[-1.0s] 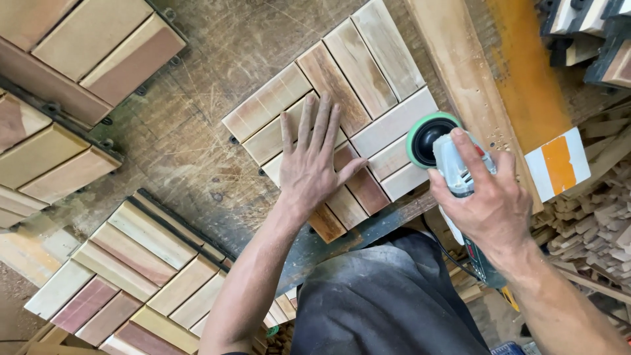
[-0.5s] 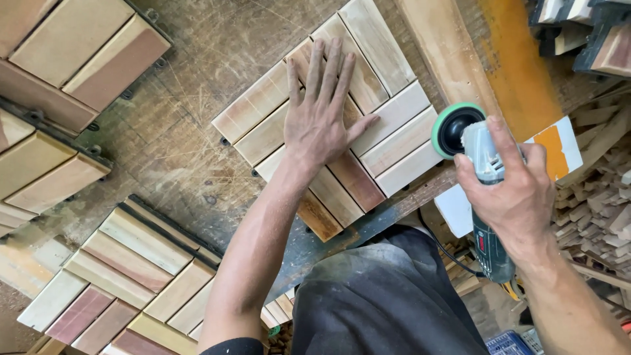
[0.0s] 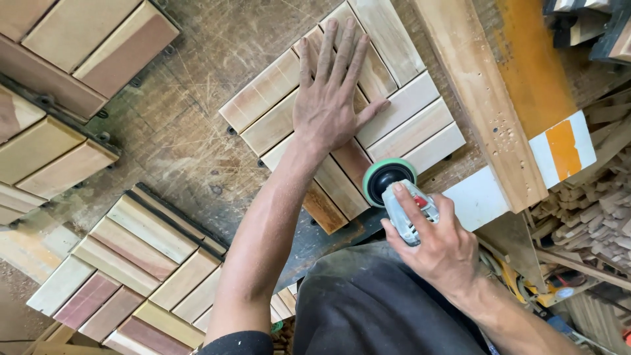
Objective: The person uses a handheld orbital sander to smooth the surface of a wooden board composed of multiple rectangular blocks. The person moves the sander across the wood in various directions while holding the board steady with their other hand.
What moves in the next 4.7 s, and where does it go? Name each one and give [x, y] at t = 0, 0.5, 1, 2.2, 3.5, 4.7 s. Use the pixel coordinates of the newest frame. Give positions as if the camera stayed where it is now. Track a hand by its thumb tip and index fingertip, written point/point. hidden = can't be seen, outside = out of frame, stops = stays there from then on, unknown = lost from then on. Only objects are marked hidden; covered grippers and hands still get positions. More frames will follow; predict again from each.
handheld sander with green pad: [404, 205] [489, 149] [392, 212] [339, 224] [322, 183] [312, 205]
left hand: [393, 100]/[366, 36] [377, 122]/[355, 69] [320, 122]/[283, 92] [243, 176]/[235, 131] [227, 178]/[227, 133] [230, 174]/[227, 132]
right hand: [383, 226]/[399, 189] [470, 156]/[503, 110] [383, 235]/[379, 202] [348, 247]/[321, 226] [335, 209]/[300, 173] [324, 228]/[290, 204]

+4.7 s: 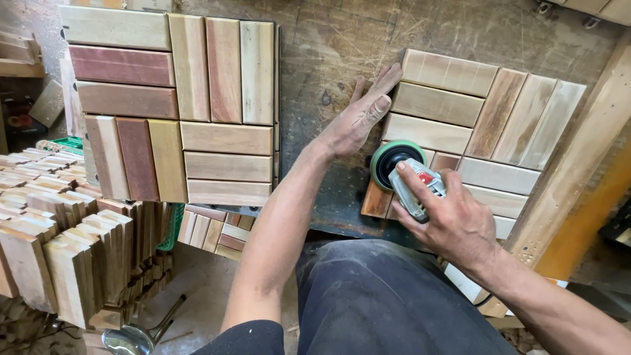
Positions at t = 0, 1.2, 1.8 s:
handheld sander with green pad: [412, 183] [420, 152] [444, 135]
left hand: [389, 101]/[402, 71] [377, 95]/[398, 67] [380, 95]/[400, 68]
right hand: [394, 207]/[402, 167] [398, 174]/[414, 127] [419, 154]/[445, 106]

